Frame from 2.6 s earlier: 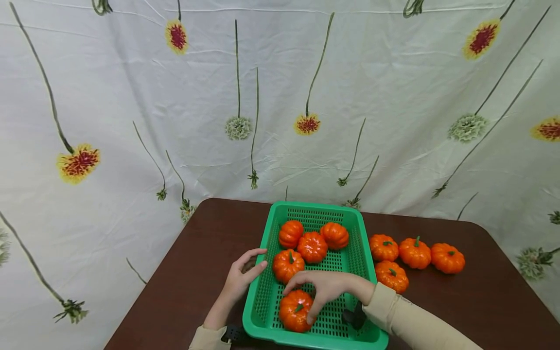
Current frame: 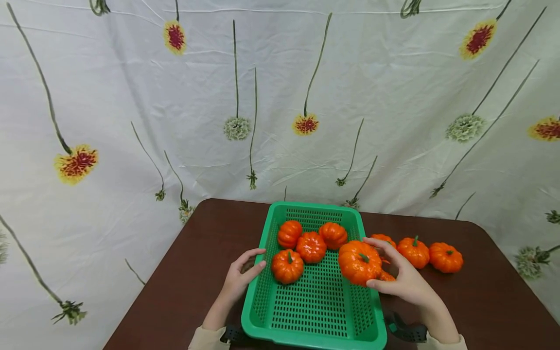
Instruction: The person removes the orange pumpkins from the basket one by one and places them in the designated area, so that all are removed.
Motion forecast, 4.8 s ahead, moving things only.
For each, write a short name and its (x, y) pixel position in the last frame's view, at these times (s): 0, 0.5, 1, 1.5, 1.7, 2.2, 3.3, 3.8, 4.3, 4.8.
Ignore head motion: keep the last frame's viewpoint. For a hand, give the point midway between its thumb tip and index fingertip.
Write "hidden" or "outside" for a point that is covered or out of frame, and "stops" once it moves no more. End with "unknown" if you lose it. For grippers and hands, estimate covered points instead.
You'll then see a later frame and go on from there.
small orange pumpkin: (360, 262) (401, 254) (425, 265) (426, 276) (425, 279) stops
right hand: (354, 257) (393, 249) (419, 260) (420, 271) (417, 273) (418, 272) (337, 223) (291, 232) (276, 249) (273, 259)

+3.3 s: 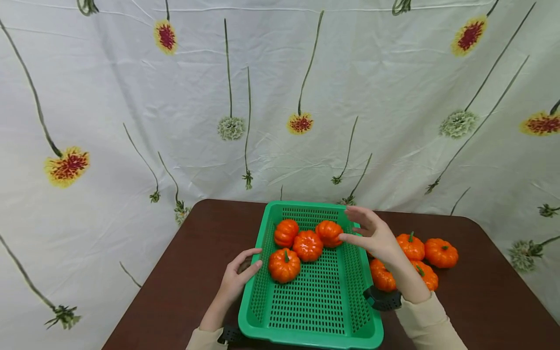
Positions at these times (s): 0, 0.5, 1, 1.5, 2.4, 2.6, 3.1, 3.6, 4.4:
small orange pumpkin: (284, 265) (284, 265) (284, 265) (283, 265) (283, 264) (283, 264) (287, 258) (312, 239) (375, 233)
right hand: (332, 221) (287, 231) (273, 249) (269, 259) (269, 263) (269, 262) (274, 252) (302, 230) (367, 225)

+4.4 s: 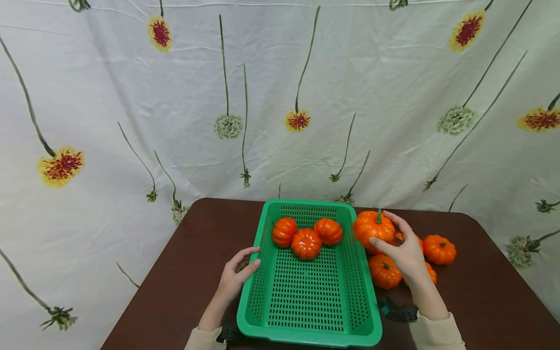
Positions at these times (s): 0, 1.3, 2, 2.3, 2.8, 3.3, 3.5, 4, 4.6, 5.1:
small orange pumpkin: (374, 230) (458, 265) (455, 277) stops
right hand: (366, 223) (450, 258) (446, 272) (445, 273) (449, 256) (393, 218) (369, 208) (309, 211) (291, 225) (288, 236)

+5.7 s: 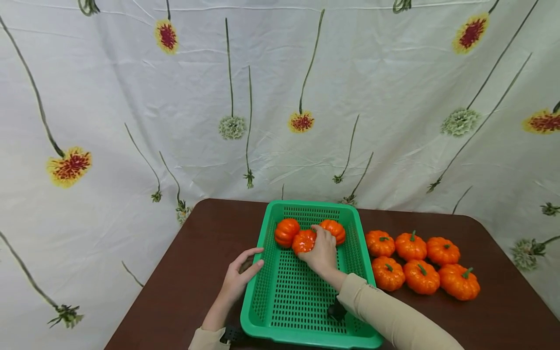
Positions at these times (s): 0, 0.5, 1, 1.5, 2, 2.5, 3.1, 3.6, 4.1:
small orange pumpkin: (305, 243) (303, 239) (305, 227) (333, 224) (376, 236) (403, 261) (403, 290) (397, 308) (398, 310)
right hand: (294, 238) (292, 233) (299, 220) (328, 213) (371, 228) (398, 254) (400, 289) (390, 306) (391, 311)

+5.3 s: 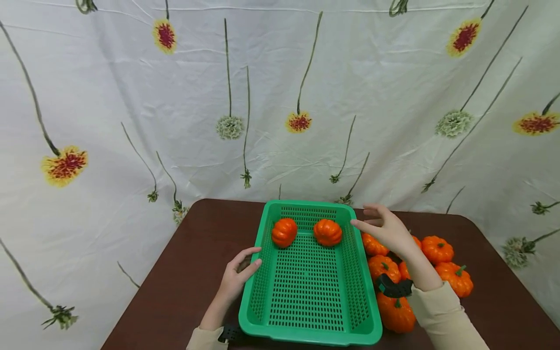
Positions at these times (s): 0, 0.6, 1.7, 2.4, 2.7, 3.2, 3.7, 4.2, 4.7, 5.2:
small orange pumpkin: (327, 232) (327, 232) (325, 232) (320, 231) (319, 227) (330, 221) (348, 220) (378, 228) (410, 252) (429, 280)
right hand: (347, 212) (320, 206) (311, 219) (308, 225) (308, 222) (321, 217) (342, 218) (371, 228) (404, 251) (425, 279)

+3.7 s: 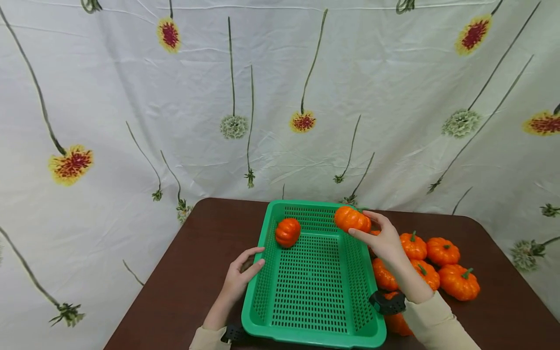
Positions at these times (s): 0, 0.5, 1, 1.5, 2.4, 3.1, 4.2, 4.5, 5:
small orange pumpkin: (353, 221) (383, 230) (415, 254) (435, 283) (439, 312) stops
right hand: (346, 218) (376, 229) (409, 253) (430, 281) (427, 311) (430, 287) (366, 218) (342, 210) (313, 205)

